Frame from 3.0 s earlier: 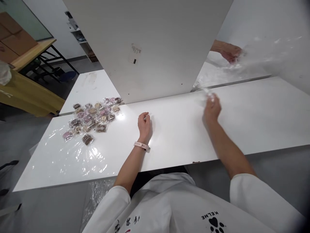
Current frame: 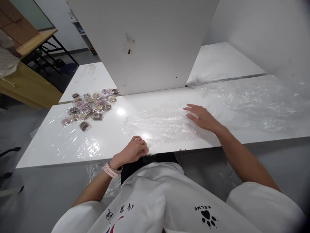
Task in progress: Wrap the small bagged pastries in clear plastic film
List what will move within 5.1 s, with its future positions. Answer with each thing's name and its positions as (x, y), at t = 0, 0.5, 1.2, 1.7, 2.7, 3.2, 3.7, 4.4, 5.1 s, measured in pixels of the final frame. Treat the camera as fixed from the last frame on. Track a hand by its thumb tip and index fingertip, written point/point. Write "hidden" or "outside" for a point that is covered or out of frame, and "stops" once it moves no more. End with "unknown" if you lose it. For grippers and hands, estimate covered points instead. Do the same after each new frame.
clear plastic film sheet: (182, 120) (169, 115) (169, 122) (169, 122) (183, 125) (169, 125) (171, 123) (168, 120) (169, 117)
pair of dark bagged pastries: (91, 121) (91, 121) (97, 121) (150, 127) (151, 128) (148, 129) (150, 129) (149, 130) (160, 130)
left hand: (148, 152)/(147, 156) (99, 135)/(80, 132) (106, 121)/(105, 119) (148, 129)/(153, 127) (162, 138)/(164, 128) (129, 148)/(120, 139) (167, 129)/(170, 127) (148, 138)/(156, 129) (147, 125)/(147, 120)
right hand: (189, 114)/(185, 109) (174, 121)/(172, 113) (172, 131)/(169, 131) (171, 134)/(167, 128) (234, 134)/(233, 122) (150, 139)/(145, 128) (155, 140)/(152, 132) (157, 142)/(151, 135) (170, 128)/(168, 126)

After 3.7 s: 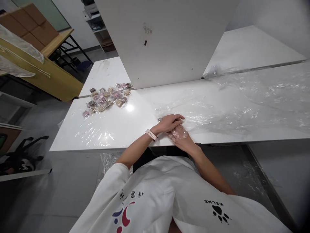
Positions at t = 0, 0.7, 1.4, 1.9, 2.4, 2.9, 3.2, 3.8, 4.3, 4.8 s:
clear plastic film sheet: (186, 115) (184, 112) (184, 109) (182, 110) (187, 112) (183, 110) (183, 109) (180, 110) (180, 112) (178, 107)
pair of dark bagged pastries: (164, 121) (164, 122) (175, 122) (173, 123) (180, 124) (178, 123) (174, 124) (177, 119) (180, 112) (178, 107)
left hand: (182, 121)/(185, 119) (163, 129)/(171, 121) (160, 117)/(161, 112) (163, 114)/(160, 110) (173, 127)/(180, 124) (174, 128)/(180, 128) (167, 131)/(176, 124) (176, 116)/(175, 114) (177, 109)/(177, 107) (172, 103)/(171, 99)
right hand: (169, 131)/(166, 124) (171, 134)/(165, 127) (185, 120)/(183, 118) (178, 128)/(176, 122) (194, 131)/(199, 129) (183, 120)/(183, 119) (175, 131)/(169, 119) (181, 121)/(182, 115) (183, 108)/(184, 116) (180, 111)/(178, 104)

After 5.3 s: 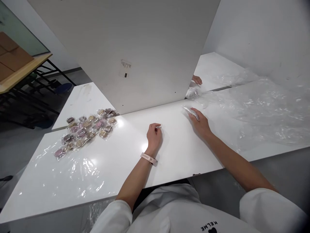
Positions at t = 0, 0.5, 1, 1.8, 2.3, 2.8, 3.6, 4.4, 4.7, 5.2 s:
clear plastic film sheet: (190, 113) (193, 88) (192, 97) stops
pair of dark bagged pastries: (190, 113) (193, 89) (192, 98) stops
clear plastic film sheet: hidden (234, 114) (244, 112) (172, 151) (158, 153) (151, 141) (157, 151) stops
pair of tan bagged pastries: hidden hidden hidden hidden hidden hidden hidden (107, 133) (109, 134) (160, 151)
golden bagged pastry: hidden hidden hidden hidden hidden hidden (108, 135) (120, 132) stops
left hand: (158, 130)/(160, 126) (157, 131)/(161, 127) (157, 131)/(160, 128) (140, 143)/(137, 134) (126, 154)/(121, 147) (105, 162)/(90, 142) (111, 139)/(107, 130) (118, 136)/(119, 130) (110, 138)/(113, 132) (170, 160)/(170, 148)
right hand: (191, 113)/(192, 108) (189, 95)/(194, 87) (217, 111)/(225, 105) (153, 185)/(146, 171) (181, 150)/(183, 135) unknown

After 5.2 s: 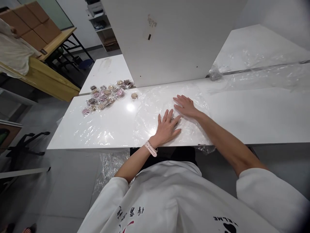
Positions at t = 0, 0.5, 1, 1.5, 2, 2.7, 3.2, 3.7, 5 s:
clear plastic film sheet: (172, 116) (172, 116) (176, 118) (169, 108) (167, 111) (173, 108) (170, 104) (175, 105) (171, 103)
pair of tan bagged pastries: (170, 121) (170, 124) (170, 124) (168, 123) (167, 124) (166, 117) (168, 109) (171, 112) (171, 104)
left hand: (179, 130)/(181, 119) (167, 144)/(168, 132) (159, 147)/(159, 141) (171, 134)/(170, 121) (161, 124)/(162, 118) (156, 120)/(163, 117) (163, 121)/(164, 119) (167, 111)/(168, 102) (168, 102)/(166, 102)
right hand: (175, 104)/(174, 99) (235, 144)/(235, 139) (212, 133)/(215, 140) (152, 115)/(153, 117) (172, 124)/(168, 121) (168, 124)/(168, 116) (168, 106)/(168, 103) (168, 109)/(162, 110) (173, 102)/(173, 98)

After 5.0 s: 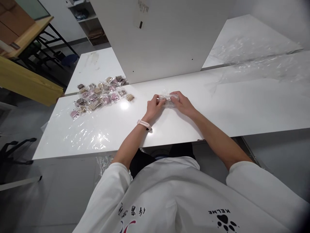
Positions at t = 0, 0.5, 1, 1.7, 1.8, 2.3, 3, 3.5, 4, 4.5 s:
clear plastic film sheet: (167, 100) (169, 101) (205, 67) hidden hidden hidden hidden hidden hidden hidden
pair of tan bagged pastries: (167, 100) (169, 101) (205, 67) hidden hidden hidden hidden hidden hidden hidden
clear plastic film sheet: hidden hidden hidden (230, 98) (230, 98) (205, 109) (179, 126) (180, 119) (177, 117) (168, 114)
left hand: (165, 99)/(163, 99) (157, 93)/(157, 90) (157, 96)/(159, 92) (163, 99)/(166, 95) (167, 102)/(169, 97) (169, 119)/(169, 115) (103, 113)/(102, 115) (142, 128)/(146, 119) (170, 126)/(166, 116) (132, 102)/(128, 92)
right hand: (170, 98)/(169, 95) (172, 102)/(170, 95) (208, 54)/(208, 52) (182, 126)/(188, 116) (178, 132)/(182, 122) (232, 102)/(235, 92) (182, 170)/(174, 151) (187, 117)/(183, 109) (204, 96)/(204, 89) (160, 100)/(155, 94)

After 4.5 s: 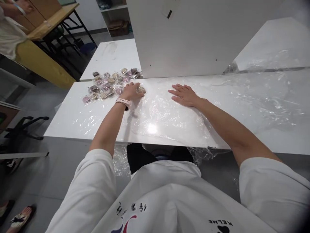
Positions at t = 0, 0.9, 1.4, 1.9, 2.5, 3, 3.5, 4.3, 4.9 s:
golden bagged pastry: (141, 90) (144, 81) (183, 123) (184, 125) (186, 124) (187, 124) (180, 125) (184, 124) (184, 123)
clear plastic film sheet: (179, 113) (179, 113) (179, 113) (187, 114) (207, 116) (203, 112) (193, 99) (193, 100) (181, 106)
brown bagged pastry: (136, 82) (138, 77) (174, 117) (174, 122) (176, 122) (178, 122) (172, 123) (176, 122) (177, 121)
left hand: (144, 95)/(141, 84) (149, 86)/(146, 79) (180, 125)/(180, 112) (132, 123)/(126, 116) (200, 123)/(204, 117) (186, 142)/(191, 129) (175, 133)/(182, 132) (175, 125)/(175, 128) (180, 126)/(179, 129)
right hand: (173, 97)/(169, 91) (172, 95)/(168, 89) (173, 95)/(170, 87) (186, 147)/(183, 139) (194, 150)/(190, 142) (208, 120)/(202, 119) (168, 119)/(166, 118) unknown

